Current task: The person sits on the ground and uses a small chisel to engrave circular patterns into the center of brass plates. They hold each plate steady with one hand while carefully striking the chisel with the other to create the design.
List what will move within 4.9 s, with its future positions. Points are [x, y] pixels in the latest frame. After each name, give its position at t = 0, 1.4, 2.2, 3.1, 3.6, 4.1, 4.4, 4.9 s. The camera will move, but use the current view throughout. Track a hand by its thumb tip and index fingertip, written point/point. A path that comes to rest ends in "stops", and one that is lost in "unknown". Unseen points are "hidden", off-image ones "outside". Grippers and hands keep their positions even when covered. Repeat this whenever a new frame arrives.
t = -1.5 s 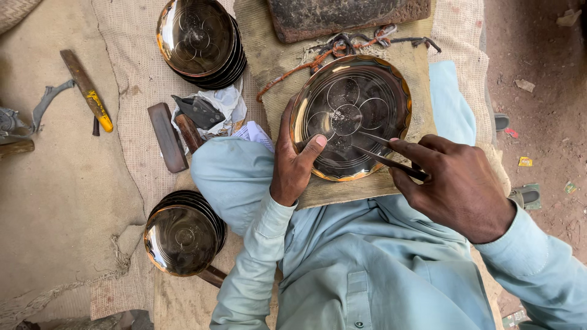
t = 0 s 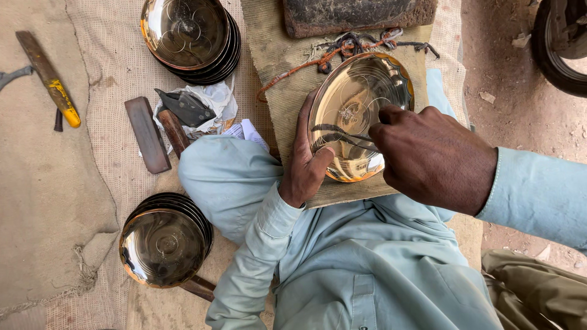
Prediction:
shiny brass plate: [360, 116] [363, 114] [356, 114] [212, 57] stops
shiny brass plate: [162, 248] [162, 248] [162, 248] [162, 248] [182, 255] [417, 130] [409, 122] [390, 117]
two-pronged metal engraving divider: [364, 142] [394, 143] [337, 133] [456, 169] [460, 165] [467, 163] [440, 178] [425, 179]
left hand: [326, 152]/[317, 90] [330, 153]/[319, 90] [323, 141]/[307, 97] [152, 171]/[125, 169] [125, 269]/[125, 272] [276, 160]/[255, 127] [346, 144]/[319, 101] [344, 136]/[320, 95]
right hand: [395, 161]/[390, 143] [414, 161]/[411, 142] [361, 175]/[377, 167] [450, 189]/[452, 168] [451, 179]/[453, 158] [459, 188]/[464, 152] [443, 200]/[446, 170] [428, 196]/[425, 165]

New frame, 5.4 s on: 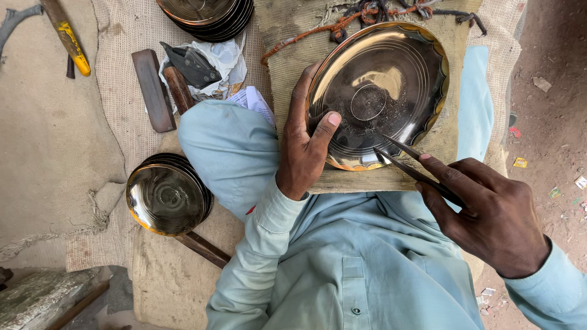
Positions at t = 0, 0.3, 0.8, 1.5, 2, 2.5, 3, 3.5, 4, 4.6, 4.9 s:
shiny brass plate: [377, 96] [372, 95] [362, 94] [367, 95] [371, 90] [378, 93] [381, 91] [380, 91] [382, 92] [403, 86] [396, 82]
two-pronged metal engraving divider: [422, 171] [414, 157] [414, 145] [421, 146] [403, 131] [380, 124] [419, 140] [426, 126] [416, 134] [478, 145] [502, 159]
left hand: [337, 114]/[315, 65] [335, 114]/[314, 65] [332, 118]/[313, 65] [336, 117]/[319, 64] [336, 124]/[321, 63] [341, 130]/[331, 59] [341, 128]/[333, 56] [340, 127]/[333, 55] [338, 126]/[330, 52] [376, 1]/outside [343, 116]/[313, 109]
right hand: [427, 191]/[423, 156] [427, 181]/[414, 148] [429, 166]/[415, 135] [422, 167]/[424, 130] [440, 146]/[402, 121] [437, 161]/[406, 126] [469, 165]/[452, 149] [432, 151]/[428, 115] [421, 129]/[433, 154] [464, 167]/[468, 128] [498, 186]/[499, 154]

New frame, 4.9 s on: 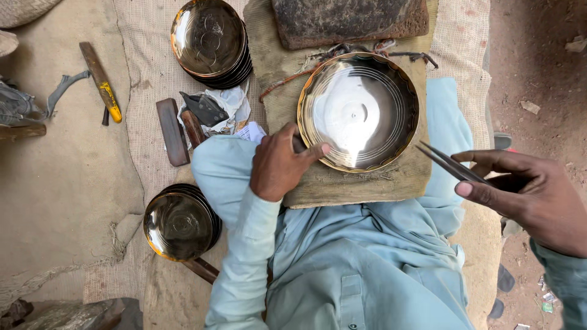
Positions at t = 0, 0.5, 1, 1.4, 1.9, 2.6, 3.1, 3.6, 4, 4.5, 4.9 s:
two-pronged metal engraving divider: [459, 169] [441, 181] [397, 184] [394, 180] [382, 165] [387, 160] [388, 159] [356, 148] [356, 143] [385, 156] [385, 145]
left hand: [318, 142]/[295, 139] [312, 109]/[301, 80] [315, 114]/[307, 86] [314, 115]/[308, 86] [319, 122]/[308, 87] [320, 129]/[307, 87] [320, 130]/[307, 88] [320, 145]/[308, 83] [316, 145]/[307, 84] [319, 138]/[309, 82] [315, 143]/[309, 83]
right hand: [457, 192]/[457, 165] [432, 204]/[438, 165] [395, 202]/[398, 173] [395, 199]/[398, 172] [397, 184]/[390, 158] [388, 177]/[394, 152] [393, 176]/[393, 149] [401, 172]/[372, 144] [382, 158]/[364, 147] [402, 189]/[389, 157] [387, 166]/[390, 141]

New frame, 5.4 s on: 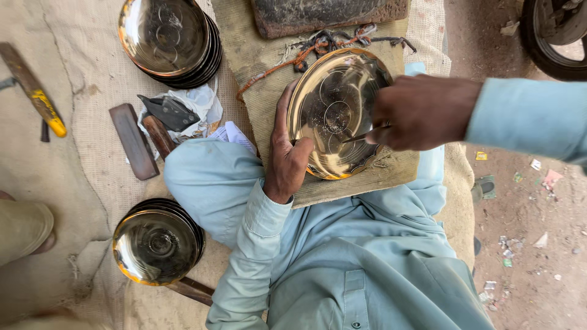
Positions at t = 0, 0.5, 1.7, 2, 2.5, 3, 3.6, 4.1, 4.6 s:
two-pronged metal engraving divider: [366, 135] [421, 134] [392, 167] [373, 150] [385, 150] [387, 148] [389, 148] [386, 147] [359, 143]
left hand: [310, 139]/[296, 87] [292, 76]/[260, 37] [318, 129]/[293, 86] [319, 128]/[293, 86] [318, 128]/[294, 85] [320, 129]/[295, 85] [320, 130]/[296, 87] [321, 131]/[295, 87] [312, 142]/[299, 80]
right hand: [374, 139]/[383, 143] [421, 152]/[419, 124] [400, 187]/[389, 157] [399, 165]/[377, 141] [394, 166]/[385, 139] [388, 165]/[387, 134] [390, 165]/[387, 135] [389, 165]/[387, 135] [385, 165]/[369, 147]

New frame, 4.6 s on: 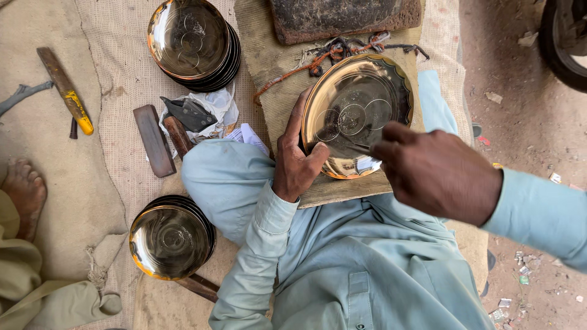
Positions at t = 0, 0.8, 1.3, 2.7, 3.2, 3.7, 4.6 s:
two-pronged metal engraving divider: [367, 149] [357, 138] [373, 156] [389, 142] [452, 148] [418, 174] [391, 169]
left hand: [320, 147]/[309, 86] [324, 141]/[309, 83] [317, 147]/[308, 87] [315, 82]/[329, 29] [302, 89]/[283, 75] [310, 100]/[301, 70] [314, 104]/[305, 76]
right hand: [392, 172]/[376, 154] [372, 138]/[383, 141] [421, 184]/[428, 175] [412, 160]/[414, 147] [451, 173]/[454, 145] [421, 195]/[418, 160] [404, 192]/[395, 162]

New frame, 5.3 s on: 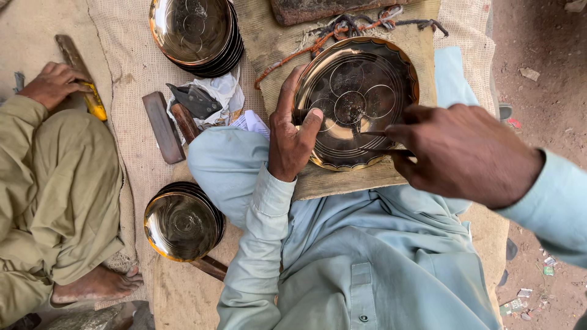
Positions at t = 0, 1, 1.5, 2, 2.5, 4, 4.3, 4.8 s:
shiny brass plate: [356, 104] [356, 104] [354, 101] [356, 101] [360, 101] [356, 94] [284, 92] [198, 27]
two-pronged metal engraving divider: [387, 144] [389, 137] [356, 128] [345, 128] [370, 146] hidden [426, 134] [449, 160]
left hand: [315, 114]/[301, 66] [316, 116]/[305, 66] [312, 117]/[303, 62] [313, 117]/[301, 61] [316, 117]/[303, 61] [318, 109]/[301, 63] [245, 109]/[228, 84] [182, 79]/[171, 79]
right hand: [409, 153]/[395, 137] [406, 158]/[402, 130] [387, 144]/[389, 132] [369, 149]/[377, 134] [394, 189]/[403, 172] [343, 140]/[352, 128] [415, 153]/[425, 120] [438, 181]/[448, 157]

